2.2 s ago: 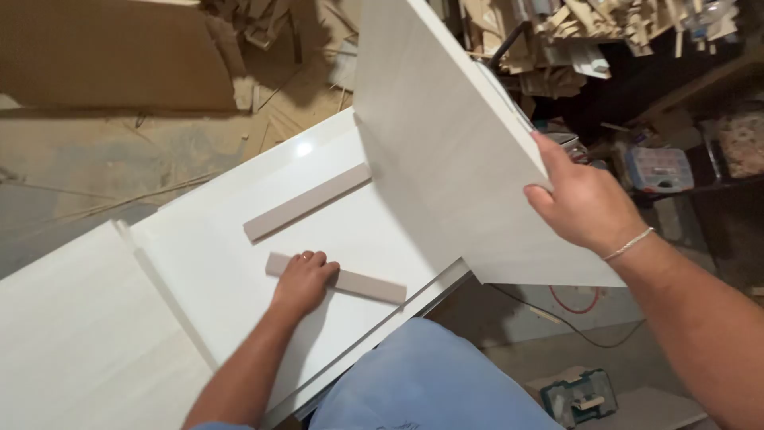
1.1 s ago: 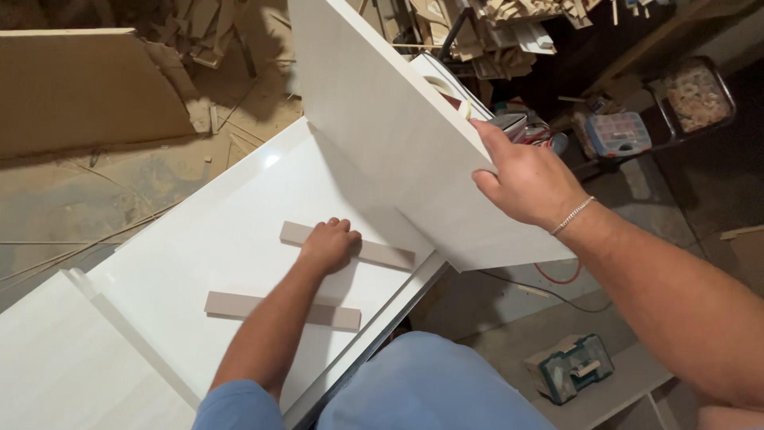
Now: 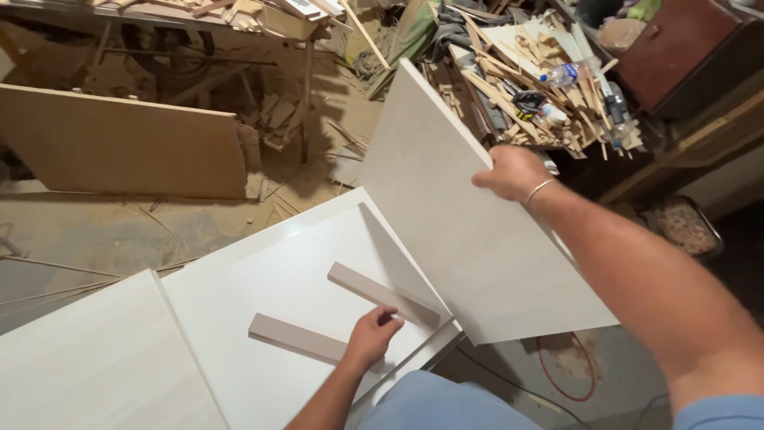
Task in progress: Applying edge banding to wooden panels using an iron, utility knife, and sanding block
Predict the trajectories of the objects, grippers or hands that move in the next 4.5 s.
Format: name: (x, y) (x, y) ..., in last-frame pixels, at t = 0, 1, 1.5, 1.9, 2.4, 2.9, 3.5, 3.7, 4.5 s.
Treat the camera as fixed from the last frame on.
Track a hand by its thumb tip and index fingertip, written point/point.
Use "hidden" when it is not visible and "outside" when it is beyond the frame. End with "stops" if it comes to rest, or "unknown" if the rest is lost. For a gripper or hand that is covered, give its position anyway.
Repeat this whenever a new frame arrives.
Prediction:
light wood-grain panel: (460, 221) (387, 258) (325, 340) (299, 302) (307, 288) (314, 282) (332, 298) (344, 307) (361, 317)
left hand: (401, 320)/(398, 313) (302, 240)/(275, 253) (260, 296)/(225, 305) (229, 280)/(202, 292) (239, 268)/(219, 284) (250, 257)/(231, 273) (267, 283)/(245, 298) (279, 291)/(258, 307) (302, 281)/(284, 296)
right hand: (476, 181)/(495, 178) (466, 249)/(465, 251) (421, 311)/(418, 312) (390, 294)/(389, 289) (393, 271)/(390, 267) (397, 263)/(395, 258) (409, 280)/(407, 275) (416, 291)/(415, 284) (430, 324)/(429, 318)

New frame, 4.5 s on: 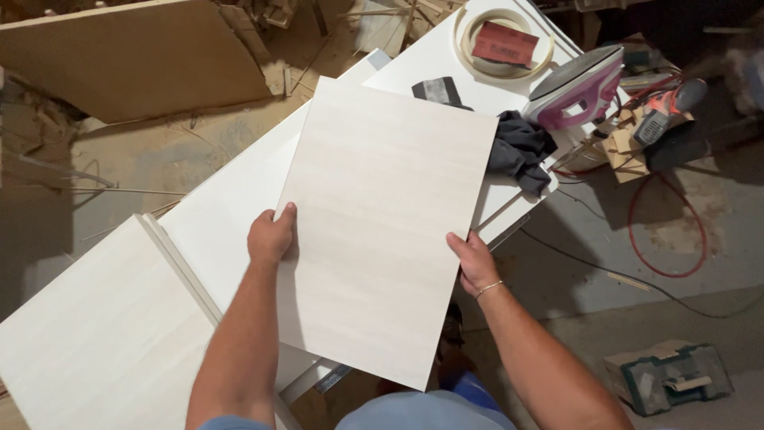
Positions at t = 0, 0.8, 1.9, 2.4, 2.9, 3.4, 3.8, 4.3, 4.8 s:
light wood-grain panel: (376, 227) (373, 228) (365, 225) (356, 230) (356, 230) (353, 218) (354, 215) (353, 222) (352, 221)
dark gray cloth: (521, 149) (521, 149) (521, 149) (541, 136) (508, 151) (510, 151) (515, 124) (502, 75) (479, 59)
left hand: (291, 204)/(282, 219) (286, 204)/(273, 215) (336, 255)/(301, 239) (401, 295)/(381, 284) (444, 138)/(428, 119) (448, 95)/(427, 112) (444, 94)/(426, 113) stops
right hand: (448, 234)/(450, 225) (447, 222)/(448, 221) (475, 217)/(454, 240) (519, 167)/(527, 135) (503, 163)/(507, 138) (511, 151)/(512, 144) (529, 128)/(528, 124) (495, 105)/(490, 100) (485, 29)/(488, 36)

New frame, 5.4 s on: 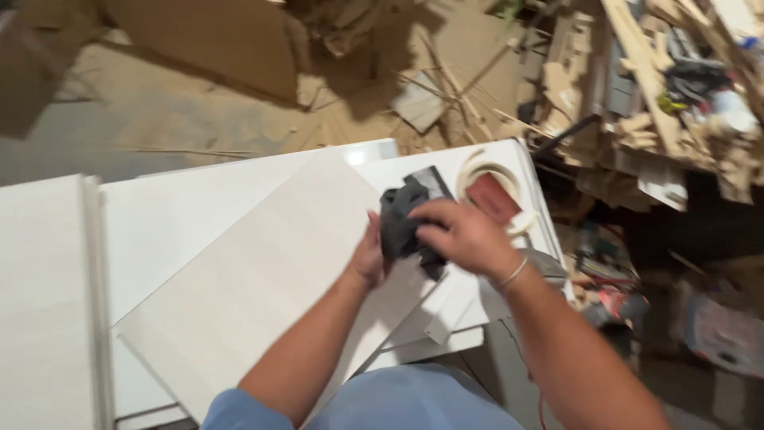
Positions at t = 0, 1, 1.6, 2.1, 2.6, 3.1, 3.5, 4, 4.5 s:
light wood-grain panel: (275, 293) (275, 293) (318, 300) (324, 288) (302, 303) stops
small white board: (451, 307) (466, 299) (470, 305) stops
white plug with cord: hidden hidden hidden hidden hidden (552, 314) (566, 332) (562, 333) (601, 369)
left hand: (375, 210)/(415, 203) (96, 354)/(23, 363) (296, 204)/(273, 189) (308, 184)/(288, 197) (348, 263)/(323, 227) (360, 276)/(349, 252) (542, 385)/(535, 355) (552, 339)/(553, 357) (584, 367)/(577, 383)
right hand: (420, 231)/(411, 210) (446, 344)/(441, 337) (420, 302)/(408, 306) (409, 326)/(403, 329) (425, 336)/(420, 346) (531, 316)/(542, 311) (554, 328)/(554, 324) (564, 311)/(558, 317) (563, 286)/(554, 292)

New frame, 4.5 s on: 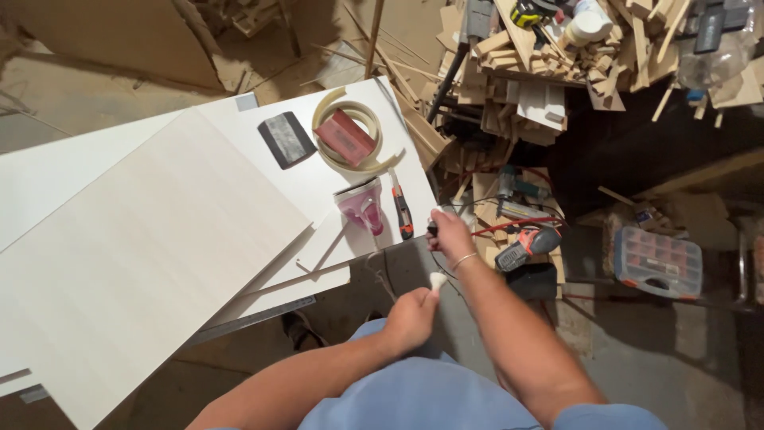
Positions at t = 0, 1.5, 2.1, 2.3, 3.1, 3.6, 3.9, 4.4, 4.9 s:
purple and white iron: (362, 205) (362, 205) (362, 205) (362, 205) (371, 207) (383, 208) (384, 203) (384, 208) (387, 212)
small white board: (320, 241) (320, 241) (320, 241) (320, 241) (332, 236) (334, 207) (340, 213) stops
white plug with cord: (438, 282) (401, 62) (377, 82) (372, 80) (372, 80) (372, 80) (372, 80) (372, 80) hidden
extension socket with black cord: (433, 225) (426, 239) (426, 239) (426, 239) hidden hidden hidden hidden hidden
left hand: (432, 286)/(431, 304) (277, 315)/(295, 317) (320, 287)/(306, 268) (326, 281)/(312, 259) (346, 268)/(324, 245) (363, 239)/(329, 208) (362, 254)/(338, 222) (313, 303)/(303, 298) (213, 369)/(220, 369)
right hand: (430, 216)/(426, 224) (435, 62)/(432, 70) (388, 91)/(384, 84) (390, 105)/(390, 99) (373, 243)/(374, 235) (397, 239)/(403, 222) (388, 241)/(407, 223) (385, 234)/(408, 235) (385, 242)/(419, 223)

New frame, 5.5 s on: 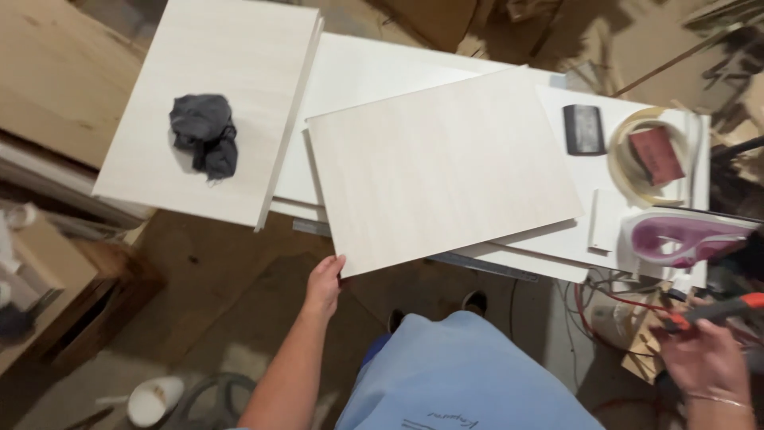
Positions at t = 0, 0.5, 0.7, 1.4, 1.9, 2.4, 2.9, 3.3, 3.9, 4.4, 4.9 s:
light wood-grain panel: (442, 171) (419, 169) (415, 170) (423, 169) (424, 169) (442, 174) (441, 175) (436, 186) (414, 191) (419, 173) (419, 169)
orange and black utility knife: (710, 313) (615, 256) (599, 220) (557, 172) (556, 183) (565, 219) (570, 224) (569, 229) (571, 229) (571, 219) (613, 258)
left hand: (341, 256)/(345, 258) (321, 236)/(323, 244) (317, 228)/(317, 244) (413, 118)/(401, 95) (492, 89)/(474, 94) (522, 109)/(506, 111) (466, 103)/(458, 80) (349, 141)/(324, 138) (346, 154)/(322, 148) (370, 155)/(360, 124) (516, 177)/(513, 142)
right hand: (699, 321)/(692, 300) (589, 264)/(586, 266) (582, 227)/(581, 227) (540, 173)/(542, 178) (542, 188)/(544, 195) (551, 220)/(552, 233) (555, 222)/(551, 232) (554, 229)/(550, 237) (556, 229)/(558, 238) (560, 224)/(563, 235) (604, 254)/(594, 259)

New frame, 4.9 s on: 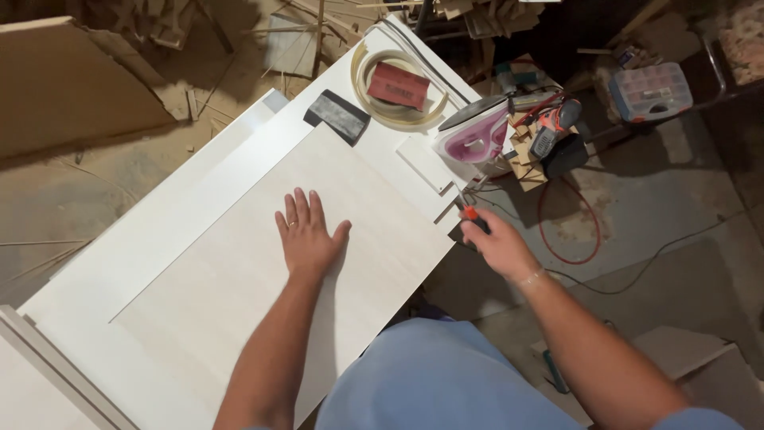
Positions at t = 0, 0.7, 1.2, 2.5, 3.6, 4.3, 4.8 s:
orange and black utility knife: (473, 217) (510, 243) (513, 243) (487, 247) (480, 249) (472, 248) (481, 251)
left hand: (349, 224)/(313, 197) (417, 215)/(405, 181) (354, 210)/(318, 185) (362, 186)/(326, 160) stops
right hand: (465, 222)/(463, 228) (507, 231)/(497, 232) (512, 237)/(497, 229) (495, 255)/(480, 240) (489, 256)/(473, 243) (482, 254)/(465, 241) (481, 258)/(473, 243)

